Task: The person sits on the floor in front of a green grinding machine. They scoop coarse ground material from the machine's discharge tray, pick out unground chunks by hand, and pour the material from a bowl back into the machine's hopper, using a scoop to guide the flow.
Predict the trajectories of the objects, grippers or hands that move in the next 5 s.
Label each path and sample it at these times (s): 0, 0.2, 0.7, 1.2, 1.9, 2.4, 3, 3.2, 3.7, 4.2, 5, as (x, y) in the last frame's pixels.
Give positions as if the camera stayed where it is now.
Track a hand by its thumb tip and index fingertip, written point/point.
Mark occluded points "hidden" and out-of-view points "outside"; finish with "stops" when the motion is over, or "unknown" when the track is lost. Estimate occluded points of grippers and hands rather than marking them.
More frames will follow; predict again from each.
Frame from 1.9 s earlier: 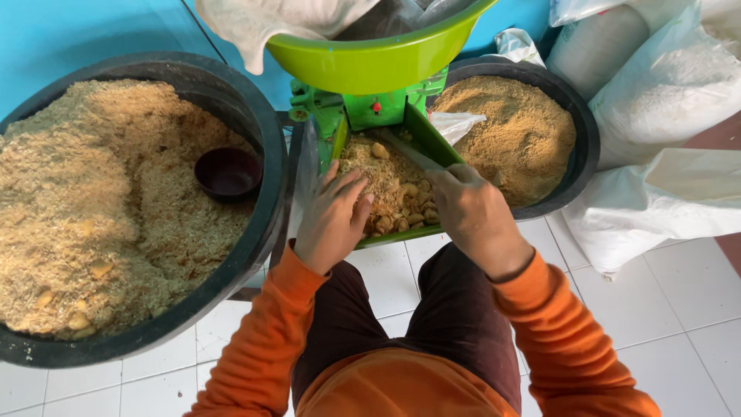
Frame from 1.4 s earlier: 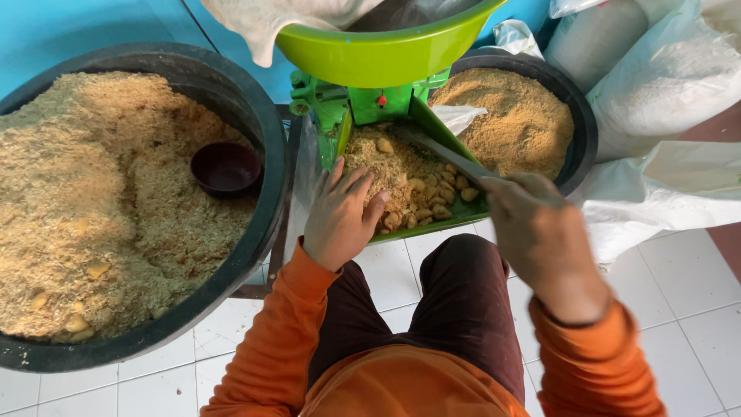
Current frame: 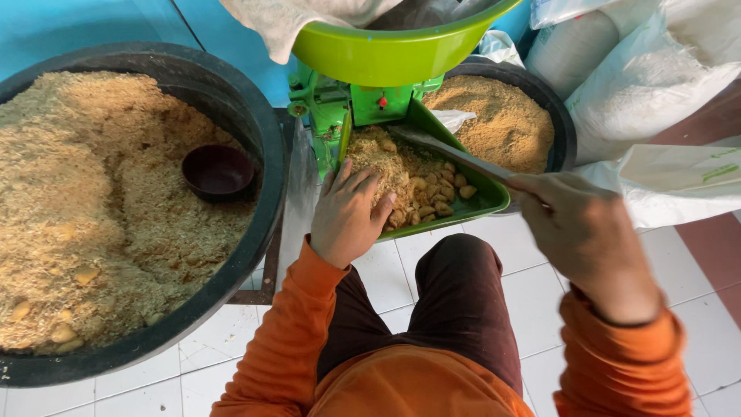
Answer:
long wooden spatula: (475, 164) (485, 179) (503, 162) (483, 156) (526, 155) (555, 154) (591, 173) (557, 173) (594, 188) (589, 175) (601, 198)
left hand: (390, 197)/(375, 177) (390, 196)/(376, 178) (360, 162)/(363, 150) (371, 164)/(377, 140) (397, 176)/(398, 177) (366, 155)/(360, 151) (381, 222)/(395, 168) (382, 178)/(390, 159) (363, 213)/(381, 165) (413, 185)/(411, 143) (422, 190)/(437, 173)
right hand: (521, 199)/(517, 183) (535, 211)/(530, 192) (573, 214)/(575, 196) (562, 207)/(556, 194) (623, 209)/(625, 199) (650, 170)/(702, 159) (688, 175)/(688, 160) (641, 184)/(677, 169) (680, 199)/(709, 190) (696, 204)/(713, 195) (716, 223)/(713, 217)

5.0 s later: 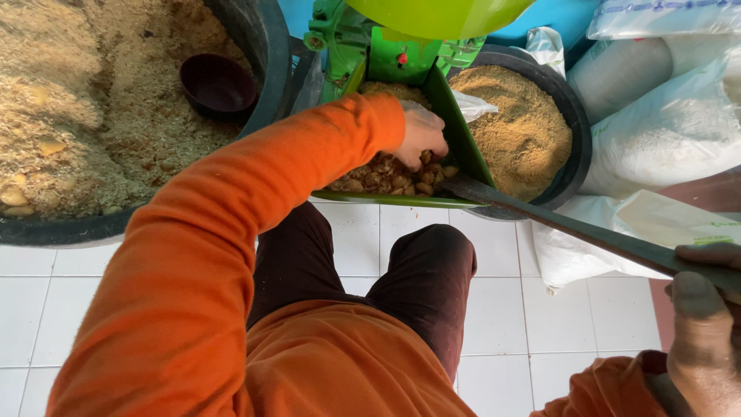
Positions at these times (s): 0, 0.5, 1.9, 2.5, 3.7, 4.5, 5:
long wooden spatula: (587, 232) (544, 209) (548, 200) (479, 144) (439, 127) (421, 134) (402, 128)
left hand: (415, 170)/(437, 157) (357, 167)/(385, 129) (395, 113)/(401, 108) (368, 115)/(398, 102) (369, 151)/(374, 130) stops
right hand: (688, 292)/(689, 285) (614, 259)/(649, 251) (602, 259)/(650, 267) (500, 162)/(530, 163) (456, 164)/(469, 162) (452, 169)/(470, 165) (413, 168)/(425, 163)

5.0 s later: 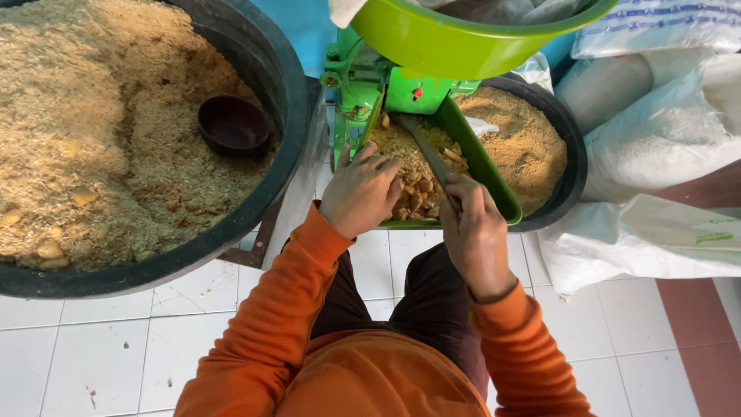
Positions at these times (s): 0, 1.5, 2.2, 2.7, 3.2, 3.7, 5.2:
long wooden spatula: (433, 159) (535, 191) (479, 178) (478, 182) (463, 170) (457, 157) (451, 155)
left hand: (395, 182)/(395, 162) (396, 188)/(398, 174) stops
right hand: (445, 193)/(457, 189) (593, 237)/(618, 232) (509, 206)/(525, 205) (510, 216)/(529, 222) (483, 211)/(495, 207) (470, 186)/(472, 178) (461, 185)/(463, 175)

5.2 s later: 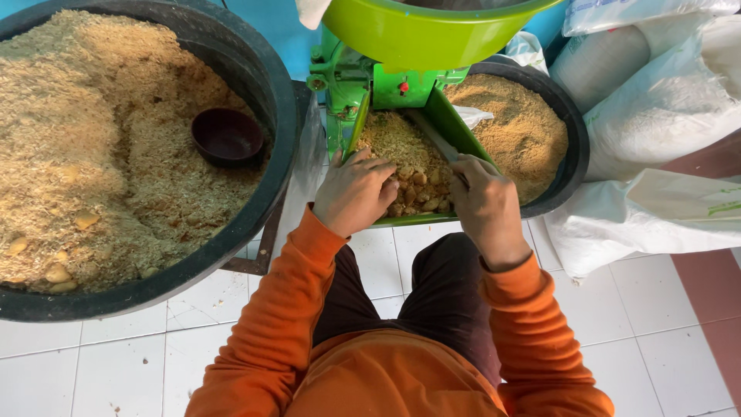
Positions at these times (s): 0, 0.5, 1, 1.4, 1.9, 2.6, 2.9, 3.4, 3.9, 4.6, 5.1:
long wooden spatula: (442, 146) (444, 153) (551, 187) (509, 183) (467, 163) (444, 151) (448, 142) (468, 160) (446, 146) (569, 201) (487, 177)
right hand: (455, 176)/(455, 165) (471, 183)/(475, 173) (616, 231)/(632, 212) (544, 217)/(555, 210) (488, 195)/(492, 185) (454, 184)/(456, 174) (461, 165)/(464, 158) (486, 195)/(492, 184) (462, 183)/(463, 171) (633, 242)/(656, 236) (512, 209)/(529, 200)

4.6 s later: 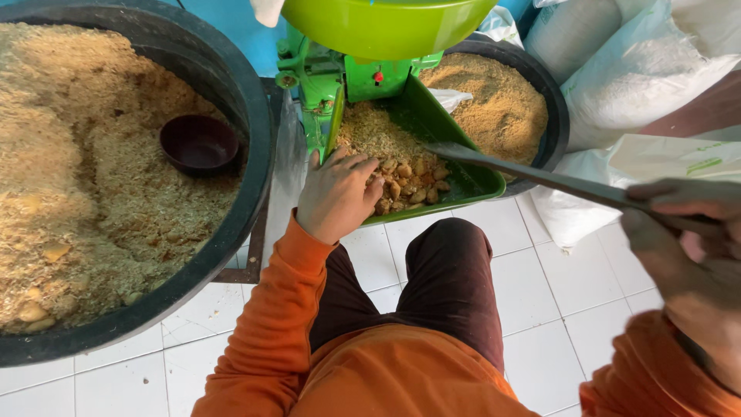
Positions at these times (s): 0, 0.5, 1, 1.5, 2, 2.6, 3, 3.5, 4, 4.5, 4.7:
long wooden spatula: (556, 182) (472, 166) (421, 132) (511, 168) (446, 148) (439, 129) (590, 191) (501, 167) (428, 132) (541, 177) (544, 203)
right hand: (622, 218)/(645, 211) (500, 196)/(517, 186) (436, 164)/(439, 152) (573, 212)/(581, 187) (481, 184)/(482, 170) (464, 155)/(464, 147) (626, 229)/(631, 209) (547, 198)/(551, 182) (444, 162)/(448, 150) (608, 227)/(608, 200) (592, 233)/(592, 208)

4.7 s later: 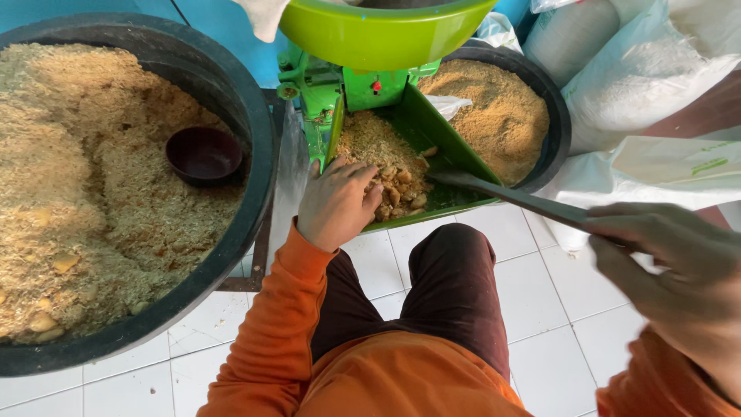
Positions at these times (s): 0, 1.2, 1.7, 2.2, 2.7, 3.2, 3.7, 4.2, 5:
long wooden spatula: (542, 207) (568, 192) (472, 174) (439, 137) (603, 193) (465, 165) (431, 143) (495, 172) (441, 140)
left hand: (377, 189)/(374, 172) (380, 195)/(380, 183) (383, 193)/(379, 182) (386, 197)/(391, 174) (413, 135)/(409, 142) (381, 186)/(385, 172) (380, 188)/(380, 177) (382, 187)/(376, 183) (380, 187)/(373, 184)
right hand: (590, 236)/(589, 212) (620, 233)/(616, 213) (504, 205)/(503, 189) (465, 165)/(466, 152) (619, 291)/(635, 276) (495, 198)/(503, 189) (445, 167)/(445, 154) (536, 198)/(538, 177) (472, 164)/(477, 155)

